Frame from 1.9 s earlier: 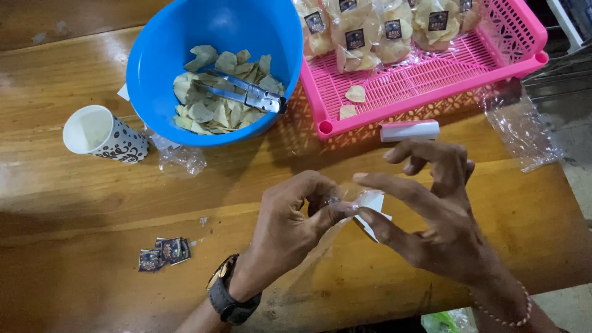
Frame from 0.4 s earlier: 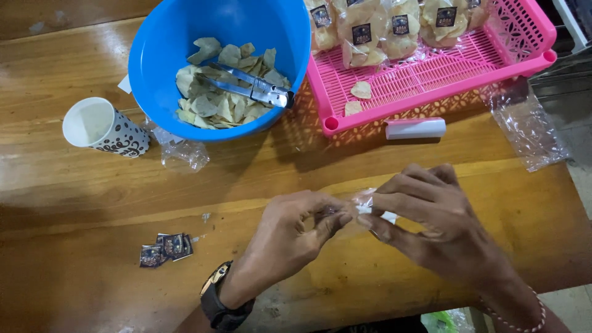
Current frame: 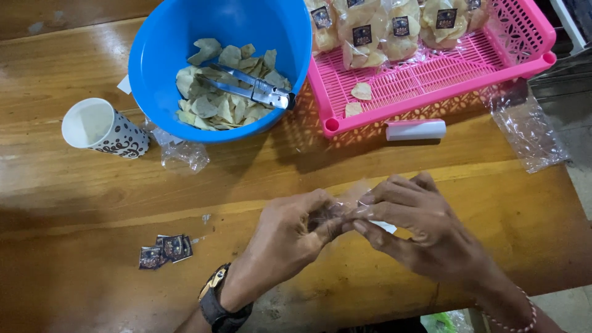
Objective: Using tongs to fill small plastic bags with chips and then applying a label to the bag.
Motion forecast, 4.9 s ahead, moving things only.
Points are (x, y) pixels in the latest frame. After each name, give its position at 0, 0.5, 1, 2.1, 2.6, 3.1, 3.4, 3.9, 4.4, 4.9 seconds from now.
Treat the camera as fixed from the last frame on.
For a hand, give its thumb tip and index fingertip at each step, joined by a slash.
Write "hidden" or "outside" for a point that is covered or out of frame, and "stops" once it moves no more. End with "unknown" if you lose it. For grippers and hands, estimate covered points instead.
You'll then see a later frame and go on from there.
clear plastic bag: (344, 211) (338, 230) (341, 212) (354, 195) (351, 204) (353, 197) (343, 200) (355, 197) (374, 198) (346, 232)
left hand: (351, 226)/(338, 217) (321, 242)/(319, 241) (307, 225)/(312, 202) (305, 221)/(295, 185) (308, 220)/(312, 225) (297, 206)/(306, 206) (287, 199)/(298, 207) (306, 226)/(284, 234) (302, 248)/(302, 196) (361, 311)/(380, 182)
right hand: (356, 226)/(355, 223) (379, 212)/(372, 195) (402, 184)/(391, 168) (410, 175)/(403, 169) (403, 186)/(387, 183) (402, 187)/(384, 174) (394, 190)/(377, 176) (399, 188)/(386, 169) (404, 212)/(391, 194) (362, 269)/(338, 265)

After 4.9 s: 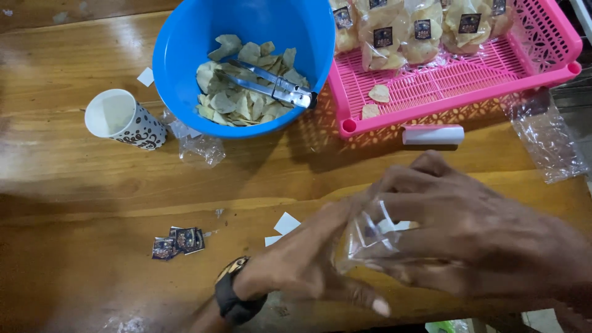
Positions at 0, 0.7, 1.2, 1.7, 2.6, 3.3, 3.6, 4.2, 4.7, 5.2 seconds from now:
clear plastic bag: (368, 233) (339, 231) (315, 220) (257, 176) (263, 173) (271, 173) (280, 173) (286, 172) (272, 162) (272, 156)
metal tongs: (271, 84) (271, 84) (271, 84) (254, 84) hidden (502, 135) (417, 68) outside (306, 19) (358, 23)
pale chip: hidden hidden hidden hidden hidden hidden hidden (220, 42) (245, 61) (260, 50)
left hand: (383, 313)/(403, 185) (354, 276)/(390, 200) (336, 241)/(346, 193) (282, 204)/(286, 161) (291, 207)/(297, 162) (298, 202)/(301, 163) (299, 205)/(303, 169) (293, 197)/(288, 197) (284, 183)/(288, 155) (286, 181)/(290, 149)
right hand: (383, 271)/(357, 266) (349, 260)/(308, 258) (343, 250)/(324, 204) (252, 98)/(252, 57) (497, 139)/(484, 113) (465, 136)/(477, 140) (422, 104)/(434, 60) (297, 28)/outside (296, 27)/(292, 14) (363, 30)/(364, 16)

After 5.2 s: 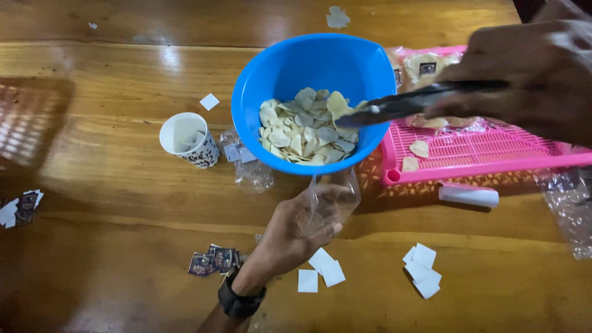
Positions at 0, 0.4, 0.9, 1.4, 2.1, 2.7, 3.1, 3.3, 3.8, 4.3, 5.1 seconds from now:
clear plastic bag: (331, 199) (334, 208) (332, 209) (335, 215) (333, 212) (332, 211) (334, 212) (335, 213) (335, 212) (335, 212) (323, 200)
metal tongs: (427, 98) (435, 165) (428, 160) (398, 67) (362, 80) (347, 69) (353, 83) (391, 73) (387, 80) (375, 92) (370, 100)
pale chip: (339, 108) (334, 164) (329, 218) (319, 232) (311, 235) (310, 234) (311, 236) (313, 238) (311, 235) (312, 236) hidden
large bunch of chips: hidden hidden hidden hidden hidden hidden hidden hidden (303, 134) (296, 133) (287, 118)
left hand: (341, 225)/(348, 195) (349, 236)/(354, 202) (347, 239)/(352, 204) (348, 241)/(356, 215) (343, 229)/(332, 238) (342, 232)/(336, 235) (343, 229)/(336, 236) (344, 230)/(338, 237) (344, 228)/(351, 215) (344, 230)/(333, 237) (334, 218)/(333, 212)
right hand: (438, 108)/(434, 94) (447, 177)/(444, 145) (446, 182)/(437, 134) (347, 96)/(411, 83) (323, 93)/(366, 90) (312, 84)/(335, 64) (323, 103)/(340, 87) (349, 99)/(405, 93) (350, 109)/(397, 99) (349, 107)/(395, 116) (346, 113)/(354, 108)

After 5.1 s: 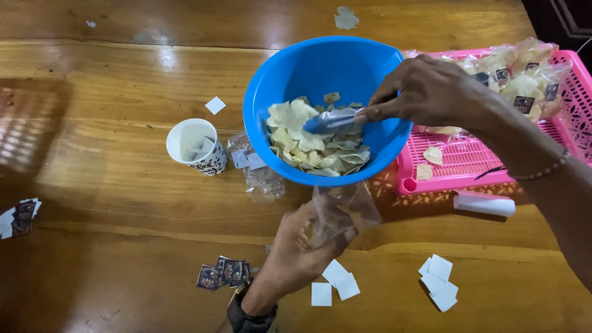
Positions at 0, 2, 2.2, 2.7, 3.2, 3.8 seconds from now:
clear plastic bag: (342, 211) (371, 216) (371, 223) (369, 242) (364, 227) (368, 241)
metal tongs: (388, 105) hidden hidden hidden hidden (358, 213)
large bunch of chips: (298, 122) hidden hidden (366, 231) (355, 230) (362, 236)
left hand: (356, 231)/(353, 224) (372, 243)/(374, 209) (374, 244)/(382, 211) (383, 261)/(394, 229) (383, 255)/(383, 211) (380, 253)/(385, 220)

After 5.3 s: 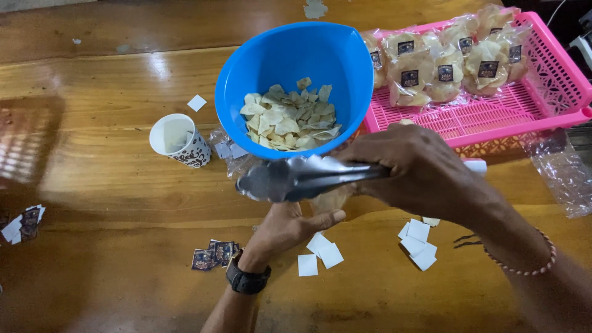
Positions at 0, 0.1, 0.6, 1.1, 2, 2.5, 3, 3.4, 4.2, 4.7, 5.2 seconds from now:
clear plastic bag: (329, 200) (332, 194) (339, 190) (342, 173) (357, 192) (357, 188) (358, 190) (347, 178) (344, 179) (351, 179) (335, 169)
metal tongs: (314, 176) (323, 159) (348, 158) (383, 77) (300, 56) (321, 58) (334, 53) (339, 47) (356, 49) (340, 75) (357, 68)
large bunch of chips: (327, 201) (328, 196) (334, 192) (330, 193) hidden hidden hidden hidden (327, 197) (331, 198) (319, 190)
small bunch of chips: hidden hidden hidden hidden hidden hidden hidden hidden (277, 77) (271, 100) (277, 93)
left hand: (342, 213)/(335, 175) (346, 214)/(347, 190) (343, 201)/(341, 187) (341, 203)/(343, 172) (325, 206)/(334, 180) (324, 206)/(333, 170) (324, 208)/(334, 168) (318, 200)/(330, 170) (335, 206)/(341, 175) (334, 205)/(339, 182) (327, 199)/(333, 168)
right hand: (353, 168)/(338, 163) (359, 165)/(351, 159) (380, 176)/(382, 164) (406, 107)/(401, 105) (285, 77)/(283, 63) (310, 73)/(310, 62) (326, 78)/(321, 62) (340, 72)/(325, 47) (332, 68)/(344, 47) (318, 92)/(325, 71) (333, 90)/(341, 62)

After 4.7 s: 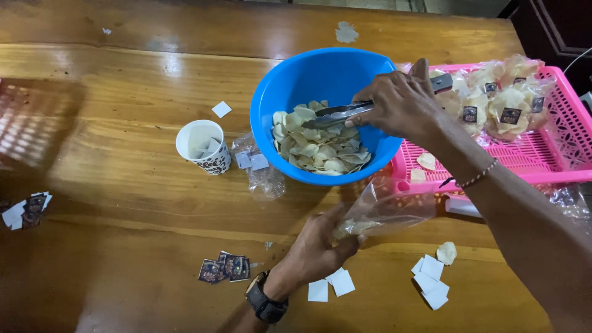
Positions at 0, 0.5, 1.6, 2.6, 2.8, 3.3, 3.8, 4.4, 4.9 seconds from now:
clear plastic bag: (381, 211) (365, 199) (362, 197) (350, 185) (362, 194) (379, 206) (365, 200) (351, 189) (346, 189)
metal tongs: (375, 105) (394, 102) (409, 99) (455, 149) (440, 119) (376, 117) (387, 113) (480, 126) (449, 152)
large bunch of chips: (358, 228) (347, 218) (346, 218) hidden hidden hidden hidden hidden hidden
small bunch of chips: (302, 118) (311, 114) (321, 108) (345, 202) (347, 208) (355, 217) (347, 211) (342, 200) hidden
small bunch of chips: hidden hidden hidden hidden hidden (311, 129) (313, 124) (391, 126) (342, 200)
left hand: (362, 236)/(367, 212) (355, 229)/(363, 198) (357, 227)/(363, 197) (352, 223)/(354, 196) (350, 227)/(361, 206) (354, 233)/(362, 221) (346, 226)/(352, 211) (347, 218)/(351, 200) (347, 219)/(350, 210)
right hand: (351, 118)/(358, 98) (369, 119)/(378, 92) (392, 114)/(398, 97) (466, 173)/(460, 129) (449, 151)/(448, 111) (358, 139)/(360, 108) (363, 127)/(373, 106) (493, 148)/(487, 105) (468, 181)/(459, 128)

